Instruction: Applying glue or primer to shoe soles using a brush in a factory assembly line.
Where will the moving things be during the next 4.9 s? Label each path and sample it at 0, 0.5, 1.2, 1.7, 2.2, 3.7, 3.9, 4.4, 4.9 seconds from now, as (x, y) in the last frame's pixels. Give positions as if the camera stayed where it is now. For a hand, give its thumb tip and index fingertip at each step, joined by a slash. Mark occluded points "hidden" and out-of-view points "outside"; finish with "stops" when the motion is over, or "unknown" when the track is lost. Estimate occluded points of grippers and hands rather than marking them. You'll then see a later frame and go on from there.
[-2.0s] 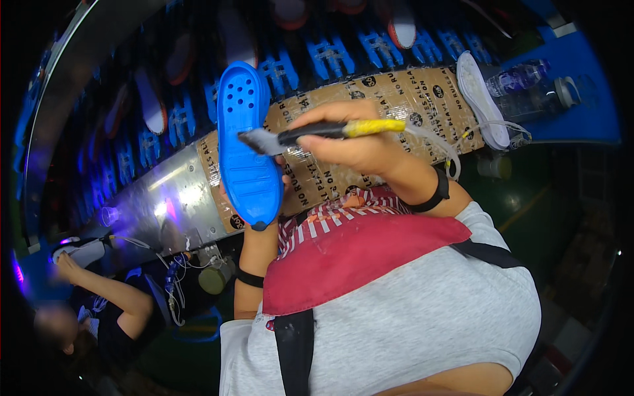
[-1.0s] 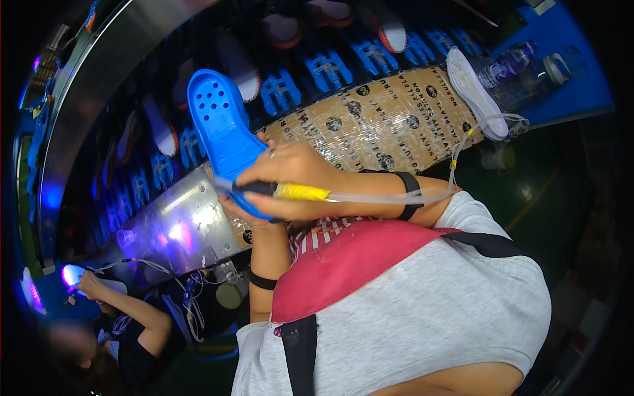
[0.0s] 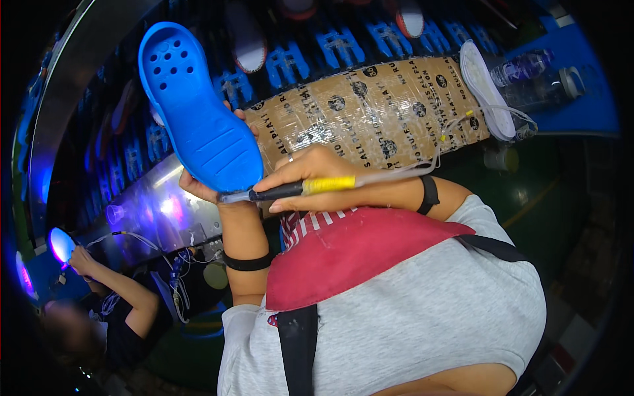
glue brush with yellow-taped handle: (289, 190) (302, 190) (314, 205) (312, 198) (314, 127) (350, 117) (349, 117) (350, 120) (342, 122)
blue shoe sole with orange trim: (196, 114) (198, 112) (285, 141) (271, 149) (277, 151) hidden hidden hidden hidden
left hand: (183, 168)/(203, 109) (169, 178)/(199, 105) (232, 132)/(263, 124) (219, 143)/(245, 141) (231, 159)/(266, 140) (38, 104)/(36, 122) unknown
right hand: (280, 210)/(259, 192) (294, 213)/(271, 200) (304, 204)/(282, 208) (308, 197)/(288, 198) (301, 137)/(294, 126) (341, 124)/(335, 109) (339, 125)/(333, 111) (340, 129)/(334, 114) (333, 131)/(326, 116)

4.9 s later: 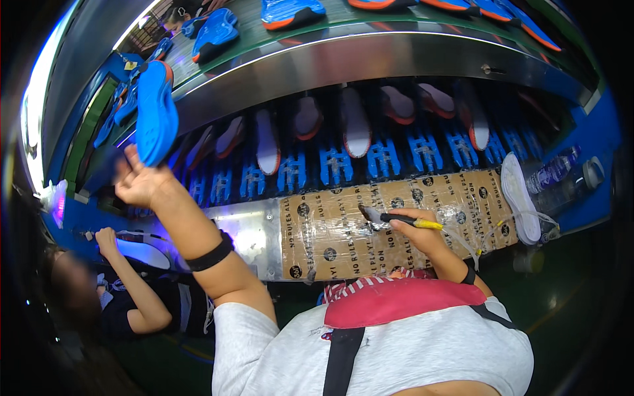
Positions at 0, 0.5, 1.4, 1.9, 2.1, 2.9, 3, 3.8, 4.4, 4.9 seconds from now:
glue brush with yellow-taped handle: (399, 219) (401, 218) (388, 220) (357, 255) (362, 229) (355, 261) (360, 258) (356, 266) (365, 261) (376, 252)
blue shoe sole with orange trim: (156, 112) (194, 156) (313, 223) (333, 208) (328, 212) (291, 202) (286, 202) (349, 216) (341, 231) (318, 220)
left hand: (115, 177)/(121, 156) (177, 167)/(197, 132) (305, 230)/(338, 223) (330, 224)/(352, 220) (322, 226)/(345, 218) (285, 214)/(313, 196) (279, 213)/(308, 194) (328, 208)/(340, 215) (329, 221)/(334, 232) (306, 215)/(320, 224)
right hand: (392, 224)/(389, 212) (396, 223)/(392, 212) (381, 228)/(375, 214) (346, 245)/(340, 234) (349, 236)/(346, 223) (346, 266)/(338, 251) (347, 267)/(338, 251) (352, 271)/(340, 266) (364, 265)/(347, 262) (370, 261)/(360, 253)

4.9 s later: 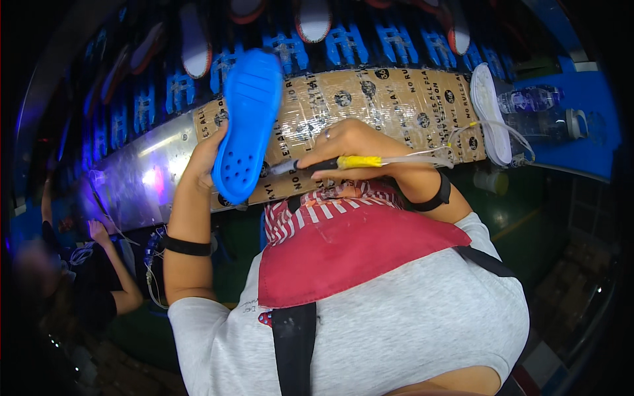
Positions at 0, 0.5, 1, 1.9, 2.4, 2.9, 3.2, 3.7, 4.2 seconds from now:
glue brush with yellow-taped handle: (325, 164) (336, 124) (296, 127) (269, 174) (287, 184) (300, 175) (304, 192) (306, 196) (306, 205)
blue shoe sole with orange trim: (248, 127) (246, 152) (265, 126) (223, 100) (197, 105) (181, 95) (211, 94) (285, 120) (274, 138)
left hand: (231, 124)/(251, 131) (208, 166)/(250, 143) (232, 152)/(273, 127) (204, 149)/(246, 104) (180, 148)/(216, 96) (157, 160)/(205, 96) (164, 148)/(222, 94) (221, 112)/(258, 101) (224, 122)/(250, 124)
right hand: (318, 177)/(303, 167) (328, 137)/(319, 116) (283, 129)/(279, 109) (259, 180)/(251, 165) (276, 205)/(257, 184) (284, 198)/(265, 177) (295, 212)/(276, 197) (298, 203)/(276, 203) (303, 201)/(280, 203)

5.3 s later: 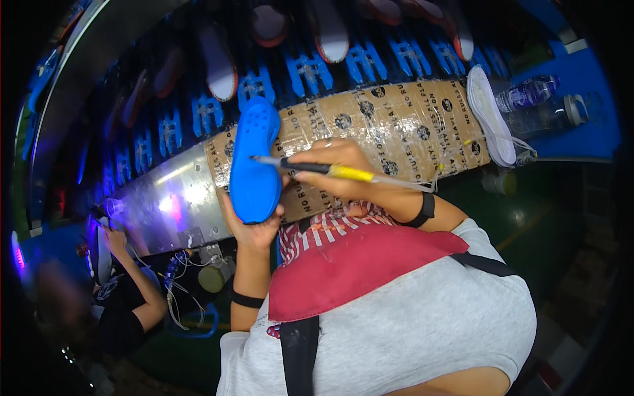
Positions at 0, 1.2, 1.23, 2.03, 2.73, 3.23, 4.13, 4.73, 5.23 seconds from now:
glue brush with yellow-taped handle: (312, 167) (351, 142) (350, 143) (345, 142) (345, 147) (357, 133) (364, 138) (374, 137) (383, 143)
blue shoe sole with orange trim: hidden hidden hidden hidden (47, 145) (195, 161) (231, 192) stops
right hand: (301, 181)/(292, 163) (342, 151)/(337, 135) (342, 152)/(337, 136) (338, 150)/(334, 135) (336, 155)/(331, 141) (346, 141)/(340, 125) (353, 145)/(346, 130) (364, 144)/(357, 130) (370, 149)/(364, 134)

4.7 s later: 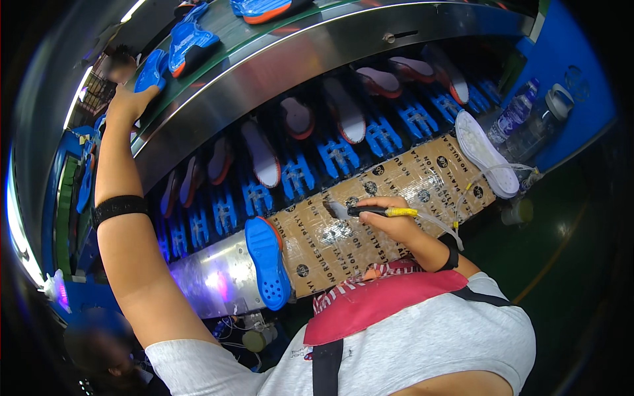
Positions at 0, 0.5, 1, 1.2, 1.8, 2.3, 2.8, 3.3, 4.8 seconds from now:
glue brush with yellow-taped handle: (371, 210) (379, 213) (368, 213) (358, 219) (361, 213) (367, 204) (319, 233) (306, 238) (315, 280)
blue shoe sole with orange trim: (267, 262) (267, 262) (268, 261) (267, 261) (290, 259) (270, 257) (290, 234) (283, 232) (247, 229)
left hand: (157, 86)/(121, 84) (136, 85)/(108, 99) (268, 275)/(248, 269) (273, 276)/(257, 274) (304, 278)/(289, 262) (272, 274)/(289, 258) (288, 253)/(311, 236) (284, 253)/(303, 235) (245, 252)/(271, 228)
right hand: (363, 217)/(358, 207) (369, 220)/(364, 209) (360, 221)/(355, 210) (352, 226)/(347, 214) (354, 219)/(348, 208) (361, 211)/(356, 200) (307, 236)/(297, 223) (296, 247)/(285, 234) (313, 287)/(299, 280)

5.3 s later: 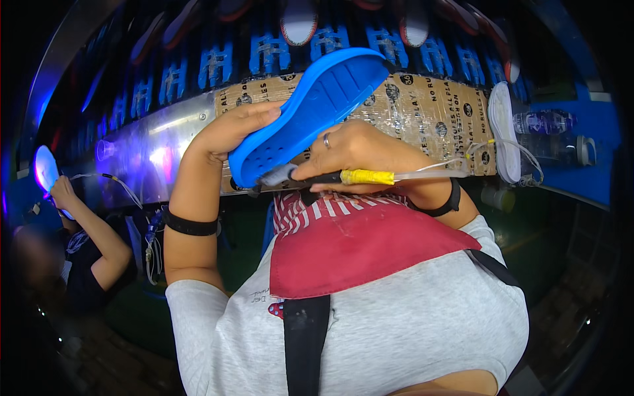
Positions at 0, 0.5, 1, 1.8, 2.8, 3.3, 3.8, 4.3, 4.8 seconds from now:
glue brush with yellow-taped handle: (329, 176) (325, 171) (351, 147) (355, 121) (286, 159) (299, 160) (302, 176) (316, 184) (314, 185)
blue shoe sole with orange trim: (307, 115) (297, 129) (267, 110) (274, 115) (261, 85) (234, 85) (216, 81) (235, 79) (304, 108)
left hand: (278, 112)/(295, 107) (275, 120)/(289, 121) (244, 113)/(263, 114) (241, 139)/(278, 119) (232, 136)/(274, 106) (209, 128)/(252, 84) (193, 134)/(230, 82) (188, 129)/(238, 80) (240, 99)/(276, 90)
right hand: (324, 182)/(299, 178) (321, 173)/(305, 166) (337, 164)/(324, 148) (336, 131)/(329, 112) (277, 160)/(270, 148) (284, 178)/(274, 157) (289, 192)/(272, 169) (305, 203)/(288, 188) (306, 196)/(286, 189)

